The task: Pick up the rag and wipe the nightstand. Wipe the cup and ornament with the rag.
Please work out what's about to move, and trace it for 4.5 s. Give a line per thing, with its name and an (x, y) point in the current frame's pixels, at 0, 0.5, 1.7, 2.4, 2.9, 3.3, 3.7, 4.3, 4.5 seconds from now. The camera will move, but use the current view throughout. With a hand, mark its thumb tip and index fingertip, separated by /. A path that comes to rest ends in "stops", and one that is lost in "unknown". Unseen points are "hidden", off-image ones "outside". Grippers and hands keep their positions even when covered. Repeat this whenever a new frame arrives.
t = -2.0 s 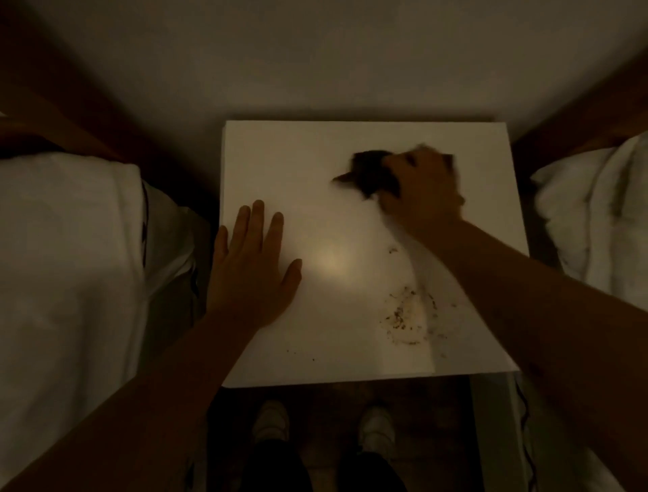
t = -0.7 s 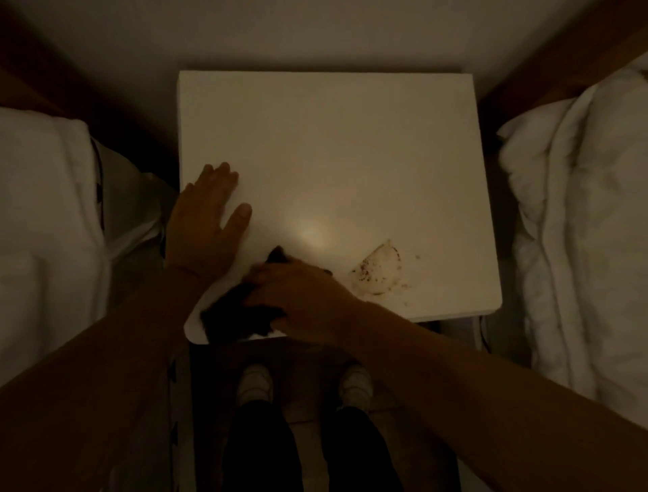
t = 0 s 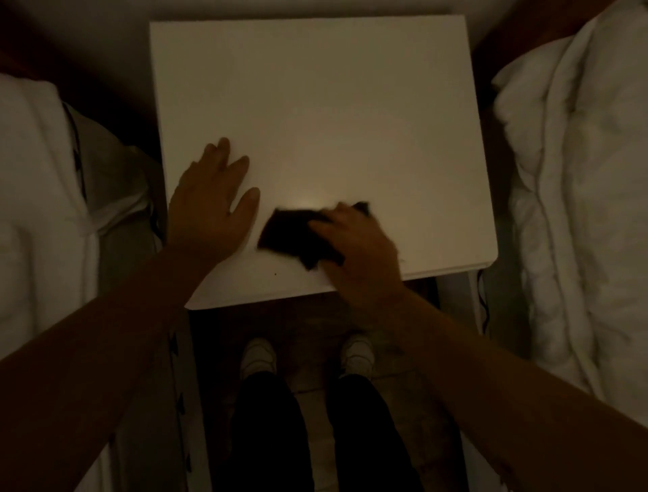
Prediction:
dark green rag: (307, 234) (442, 176) (274, 288) (484, 273) outside hidden hidden hidden hidden
left hand: (253, 190)/(241, 156) (251, 199)/(238, 165) (231, 314)/(211, 275) (430, 323)/(425, 285) outside unknown
right hand: (328, 263)/(318, 230) (452, 203)/(466, 173) (280, 315)/(260, 307) (493, 304)/(485, 273) outside/(542, 358) unknown

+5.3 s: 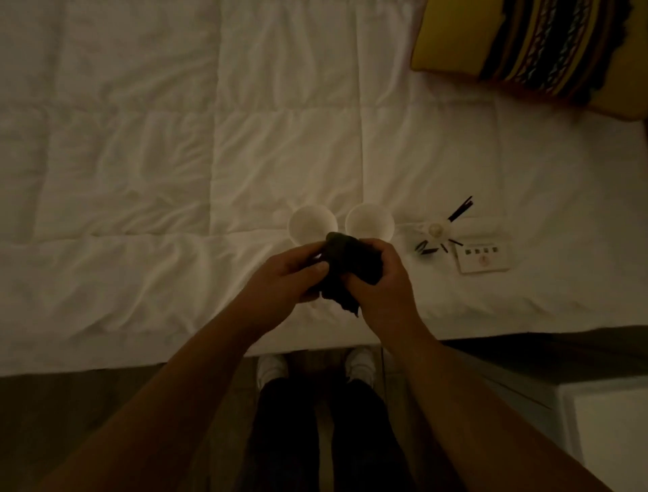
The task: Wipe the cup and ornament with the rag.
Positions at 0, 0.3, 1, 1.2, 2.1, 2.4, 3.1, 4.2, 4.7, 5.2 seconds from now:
dark green rag: (349, 268) (348, 237) (316, 245) (308, 270) (308, 229) (311, 208) (323, 222) (328, 211) (326, 200) (332, 245)
white mug: (312, 225) (317, 225) (309, 245) (307, 250) (284, 240) (298, 240) (286, 214) (292, 220) (287, 223) (303, 216)
left hand: (325, 265)/(338, 243) (335, 262)/(310, 196) (313, 279)/(314, 230) (316, 283)/(299, 224) (317, 258)/(292, 206) (298, 252)/(283, 197) (257, 215)/(274, 208) (307, 215)/(294, 205) (284, 219)/(279, 200) (290, 221)/(279, 204)
right hand: (338, 271)/(355, 243) (341, 241)/(367, 214) (303, 266)/(297, 248) (308, 266)/(297, 255) (304, 241)/(304, 208) (312, 206)/(296, 206) (315, 226)/(324, 198) (329, 222)/(330, 194) (321, 195)/(318, 177) (336, 218)/(321, 212)

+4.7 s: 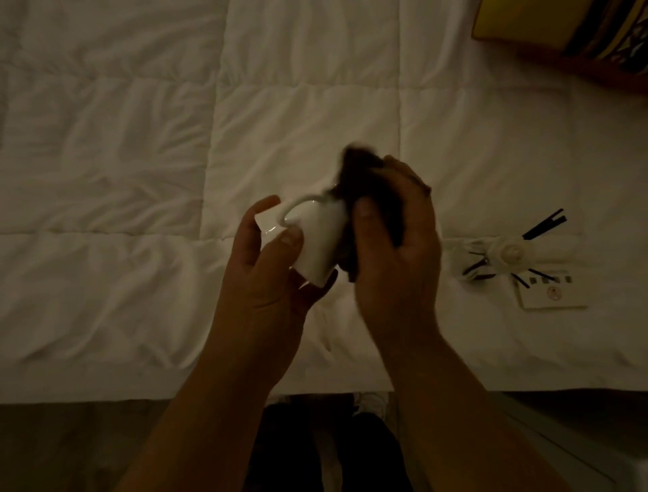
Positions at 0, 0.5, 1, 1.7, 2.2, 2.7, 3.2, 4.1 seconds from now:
dark green rag: (367, 203) (366, 268) (444, 285) (417, 232) (407, 269) (432, 252) (452, 237) (440, 234)
white mug: (306, 235) (336, 223) (311, 242) (324, 239) stops
white mug: (414, 232) (414, 232) (414, 232) (396, 255) (408, 253) (388, 256) (392, 259) (396, 260)
left hand: (303, 229)/(294, 199) (311, 231)/(294, 204) (305, 276)/(315, 199) (443, 280)/(394, 198) (404, 311)/(420, 191) (419, 311)/(382, 195) (426, 304)/(381, 203) (403, 277)/(387, 218)
right hand: (360, 195)/(357, 168) (377, 230)/(352, 219) (467, 271)/(452, 249) (415, 245)/(435, 204) (391, 252)/(393, 262) (423, 251)/(428, 232) (472, 211)/(449, 199) (434, 225)/(430, 204)

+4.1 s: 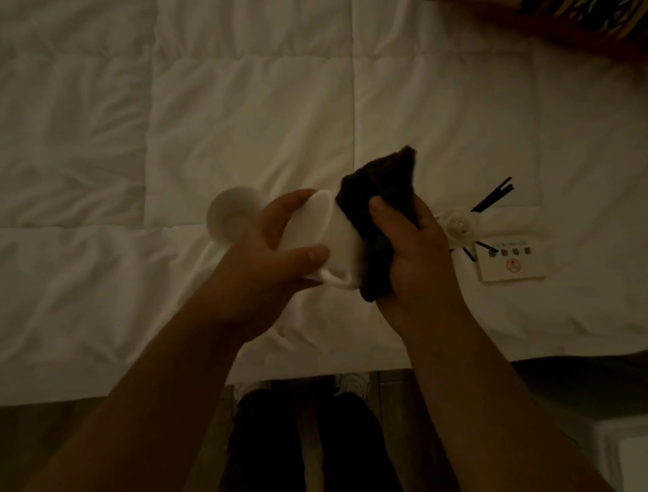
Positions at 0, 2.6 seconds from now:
dark green rag: (377, 208) (381, 239)
left hand: (330, 256)/(325, 194) (278, 243)/(296, 175)
right hand: (369, 198)/(366, 177) (370, 217)/(359, 194)

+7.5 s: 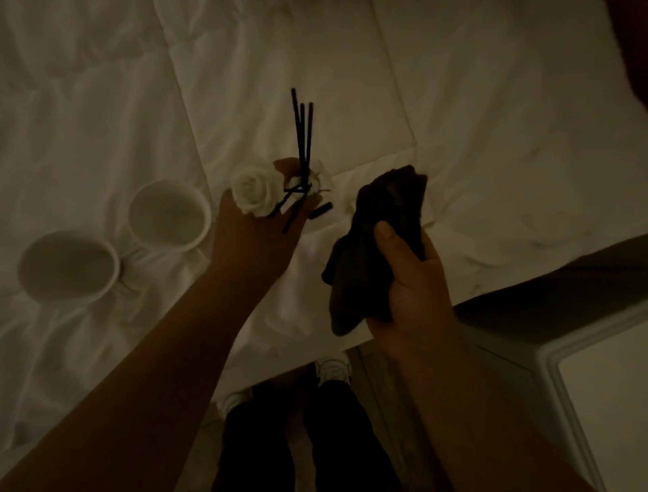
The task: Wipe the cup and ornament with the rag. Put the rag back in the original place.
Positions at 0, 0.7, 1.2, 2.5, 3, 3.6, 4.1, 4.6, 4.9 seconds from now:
dark green rag: (372, 249) (481, 240) (380, 206) (446, 178) (488, 180) (429, 269) (485, 255) hidden hidden
reed diffuser ornament with white flower: (299, 190) (281, 184) stops
white no-smoking sign: hidden (398, 211) hidden (424, 256) (428, 215) hidden hidden hidden hidden
left hand: (312, 191)/(308, 165) (381, 267)/(352, 221) (374, 227)/(362, 210) (410, 250)/(437, 245) (404, 204)/(429, 204) (395, 165)/(386, 146) (482, 229)/(450, 204) unknown
right hand: (378, 224)/(373, 204) (487, 222)/(490, 202) (383, 227)/(387, 190) (442, 175)/(447, 144) (475, 182)/(470, 164) (419, 271)/(438, 242) (536, 226)/(498, 191) unknown

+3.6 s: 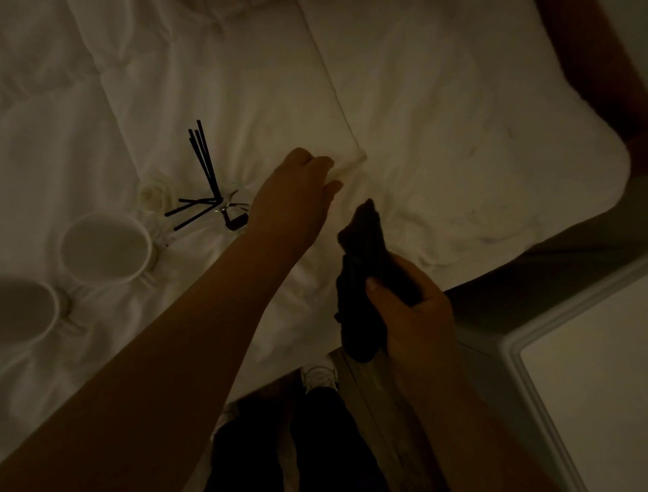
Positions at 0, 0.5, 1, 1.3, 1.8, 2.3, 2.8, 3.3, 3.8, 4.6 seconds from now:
dark green rag: (367, 279) (385, 271) hidden hidden hidden hidden hidden hidden hidden hidden
left hand: (336, 175)/(327, 156) (368, 250)/(360, 220) unknown
right hand: (359, 281)/(371, 252) (417, 243)/(396, 205) unknown

